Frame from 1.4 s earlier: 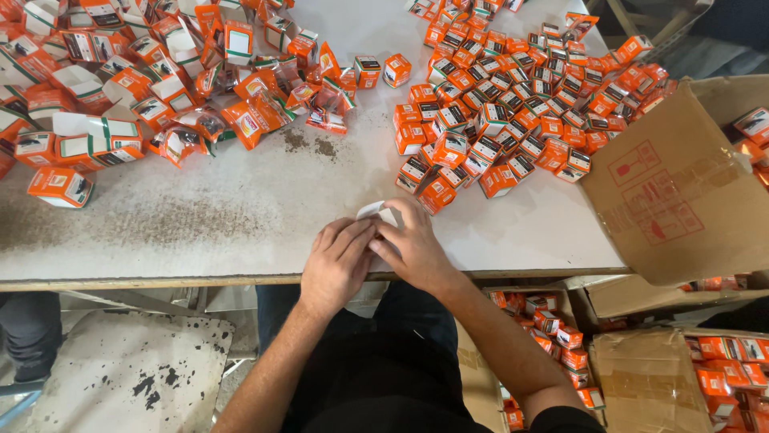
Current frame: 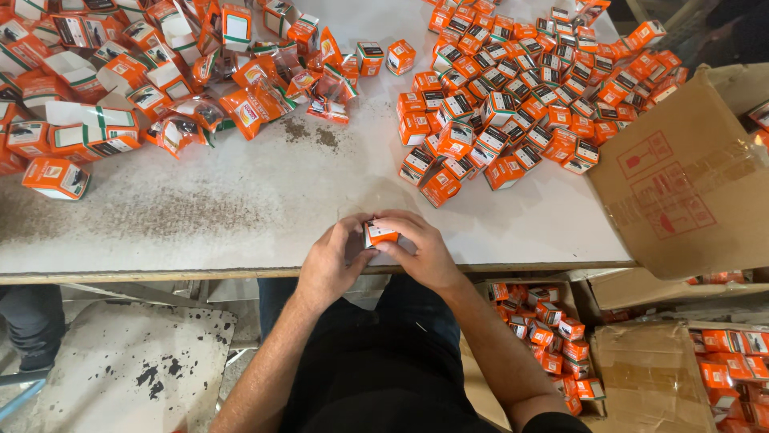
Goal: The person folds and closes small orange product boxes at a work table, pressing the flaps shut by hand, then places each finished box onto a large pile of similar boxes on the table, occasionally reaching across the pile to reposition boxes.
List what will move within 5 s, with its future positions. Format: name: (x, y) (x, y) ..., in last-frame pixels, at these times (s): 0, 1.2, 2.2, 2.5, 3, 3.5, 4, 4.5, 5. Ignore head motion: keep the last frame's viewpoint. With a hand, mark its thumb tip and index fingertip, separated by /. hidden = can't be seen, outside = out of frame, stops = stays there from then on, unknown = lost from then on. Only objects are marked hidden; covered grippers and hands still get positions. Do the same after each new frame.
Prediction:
small orange product box: (381, 233) (415, 166) stops
small orange product box: (369, 58) (369, 58) (378, 55) (378, 55) (394, 77) stops
orange and clear plastic packet: (328, 111) (291, 136) (360, 248) (376, 242) (375, 244) (408, 226) (406, 233) (414, 226) (375, 230)
left hand: (375, 253)/(357, 227) (283, 152)/(283, 130) (375, 52)/(386, 33) (380, 65)/(377, 46) (362, 110)/(363, 79) (363, 251)/(364, 219) (365, 270)/(350, 249) (373, 251)/(372, 203) (370, 253)/(370, 217)
right hand: (382, 245)/(377, 223) (427, 199)/(427, 179) (359, 255)/(344, 232) (371, 241)/(361, 228) (369, 239)/(362, 224) (384, 223)/(398, 192) (390, 222)/(388, 215) (400, 248)/(425, 222) (382, 256)/(382, 218)

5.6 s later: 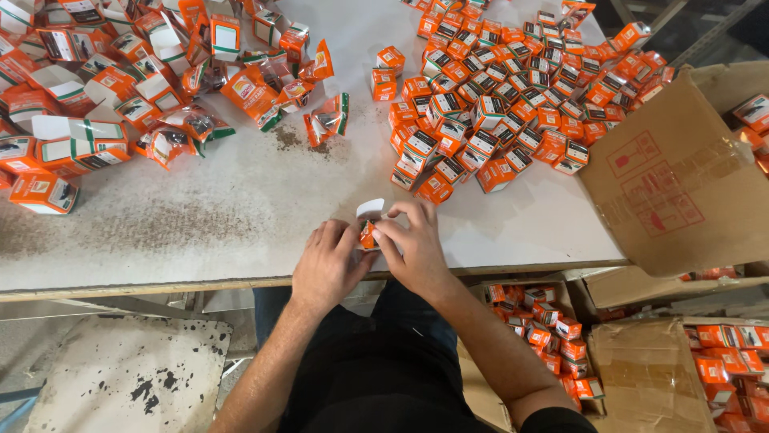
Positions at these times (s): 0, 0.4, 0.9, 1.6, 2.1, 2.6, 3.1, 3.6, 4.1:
small orange product box: (369, 231) (369, 219) (378, 226) (376, 235) (373, 234) (447, 172) (458, 153) stops
orange and clear plastic packet: (327, 120) (327, 120) (327, 120) (327, 120) (327, 120) (327, 120) (339, 214) hidden hidden
left hand: (371, 258)/(360, 217) (368, 257)/(365, 228) (369, 255)/(372, 227) (375, 255)/(367, 236) (374, 256)/(361, 231) (341, 185)/(338, 160) (318, 177)/(328, 168) (332, 82)/(329, 64) (310, 91)/(300, 60)
right hand: (378, 234)/(377, 226) (369, 225)/(365, 219) (394, 237)/(396, 213) (385, 239)/(377, 219) (380, 244)/(373, 228) (450, 186)/(454, 163) (338, 232)/(338, 188) (365, 243)/(346, 224) (367, 233)/(358, 217)

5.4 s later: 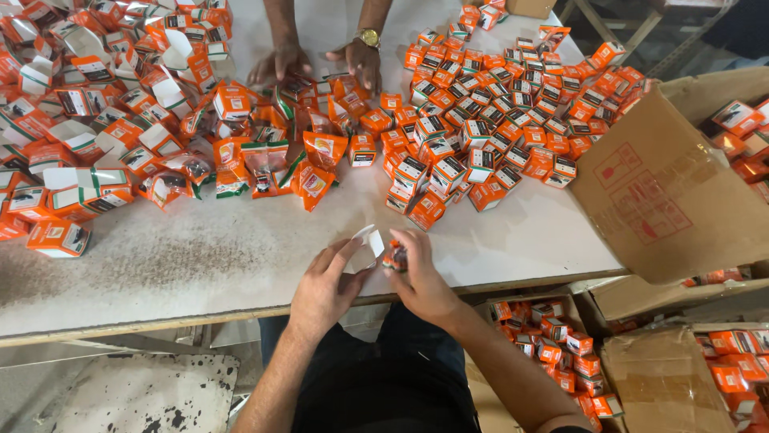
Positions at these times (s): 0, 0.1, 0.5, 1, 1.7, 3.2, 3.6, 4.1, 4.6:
orange and clear plastic packet: (395, 256) (396, 258) (382, 259) (368, 261) (367, 255) hidden hidden hidden hidden
small orange product box: (364, 249) (364, 250) (358, 249) (362, 250) (366, 248) (364, 261) (366, 262) (448, 176) hidden
orange and clear plastic packet: hidden hidden hidden hidden hidden (164, 188) (164, 188) (193, 208) (219, 225)
left hand: (361, 278)/(357, 238) (364, 280)/(358, 237) (366, 277)/(357, 240) (369, 279)/(358, 247) (362, 277)/(361, 253) (357, 286)/(357, 274) (360, 282)/(358, 256) (211, 157)/(168, 121) (219, 181)/(210, 154)
right hand: (388, 270)/(398, 228) (382, 275)/(408, 230) (372, 274)/(361, 253) (371, 251)/(369, 241) (380, 264)/(386, 231) (376, 279)/(362, 265) (371, 281)/(362, 263) (442, 189)/(448, 163) (324, 210)/(312, 175)

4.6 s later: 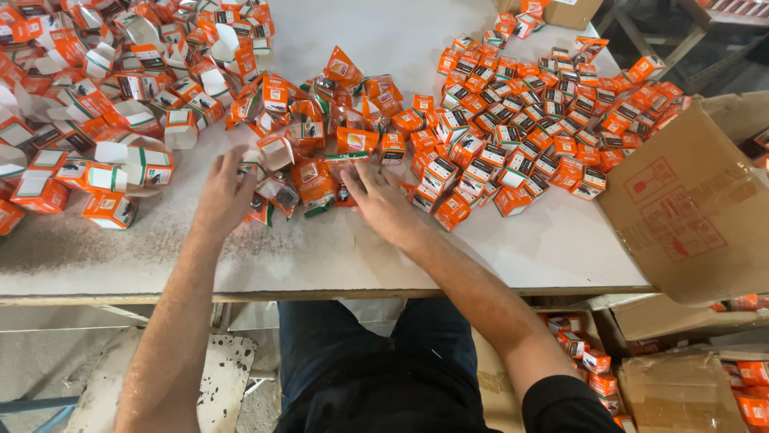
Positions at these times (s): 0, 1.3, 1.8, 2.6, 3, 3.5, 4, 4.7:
small orange product box: (249, 166) (386, 262) (387, 264) (386, 251) (389, 253) (395, 249) (392, 264) (393, 258)
orange and clear plastic packet: (350, 186) (410, 257) (402, 257) (389, 258) (388, 259) (399, 253) hidden hidden
orange and clear plastic packet: (255, 210) (238, 207) stops
left hand: (257, 169)/(250, 144) (384, 292)/(374, 261) (391, 291)/(373, 274) (392, 280)/(381, 237) (389, 286)/(379, 250) (389, 282)/(393, 258) (384, 283)/(374, 252) (385, 280)/(387, 264)
right hand: (351, 204)/(343, 170) (394, 256)/(407, 245) (398, 243)/(398, 235) (386, 247)/(393, 234) (392, 271)/(392, 251) (404, 270)/(403, 246) (395, 280)/(393, 257) (395, 280)/(391, 264)

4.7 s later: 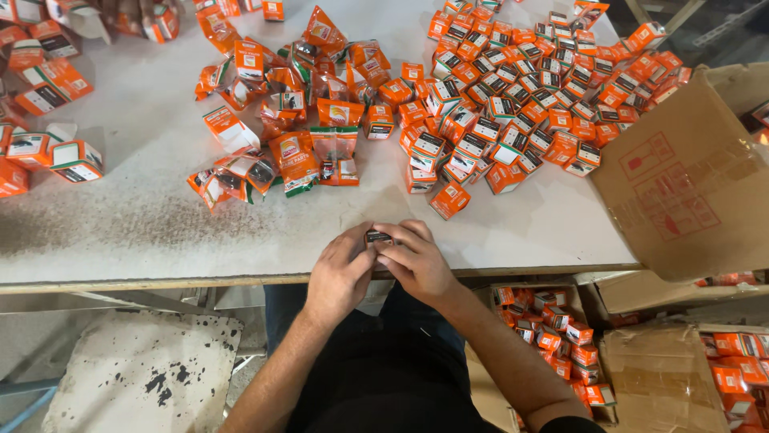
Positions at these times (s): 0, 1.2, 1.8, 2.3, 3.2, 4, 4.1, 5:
small orange product box: (380, 238) (426, 198) stops
small orange product box: (231, 130) (235, 140) (321, 220) (373, 257) (384, 250) (377, 240) stops
orange and clear plastic packet: (213, 186) (298, 209) (352, 229) (400, 247) hidden (409, 239) (418, 234) (375, 244)
left hand: (372, 262)/(374, 245) (208, 146)/(236, 106) (326, 242)/(304, 210) (360, 274)/(370, 250) (379, 287)/(369, 249) (379, 264)/(376, 217) (380, 263)/(376, 216) (374, 270)/(369, 226)
right hand: (383, 260)/(378, 245) (289, 233)/(290, 200) (385, 233)/(372, 216) (382, 242)/(387, 229) (396, 231)/(399, 229) (408, 260)/(415, 220) (413, 248)/(431, 213) (380, 257)/(379, 237)

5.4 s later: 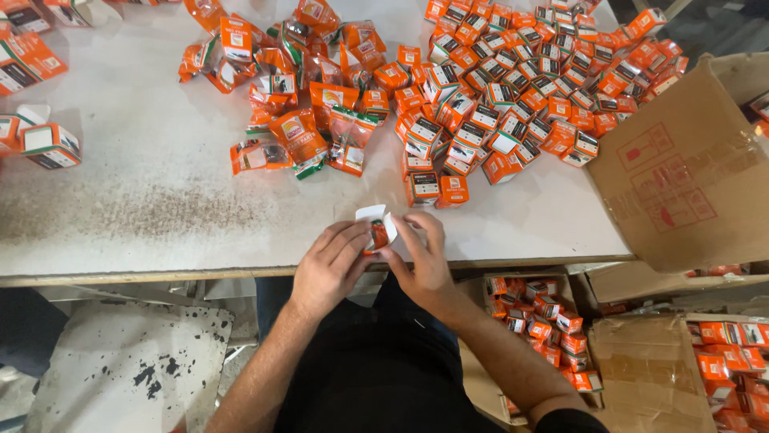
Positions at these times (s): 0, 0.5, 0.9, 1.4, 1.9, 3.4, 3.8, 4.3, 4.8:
small orange product box: (376, 232) (373, 238) (373, 238) (382, 237) (446, 155) stops
orange and clear plastic packet: (261, 155) (261, 155) (261, 155) (261, 155) (326, 219) (372, 239) (376, 239) (380, 240) (385, 241)
small orange product box: hidden hidden hidden hidden hidden (337, 233) (362, 239) (361, 228) (356, 222)
left hand: (369, 257)/(369, 232) (367, 258)/(360, 237) (371, 258)/(356, 229) (347, 245)/(346, 223) (311, 224)/(310, 215) (339, 253)/(313, 213) (342, 261)/(350, 216) (344, 251)/(349, 233) (338, 236)/(328, 228)
right hand: (379, 251)/(388, 217) (383, 242)/(381, 219) (380, 244)/(377, 229) (388, 254)/(385, 237) (361, 247)/(362, 210) (363, 222)/(360, 196) (373, 237)/(371, 212) (369, 223)/(375, 217) (375, 218)/(367, 194)

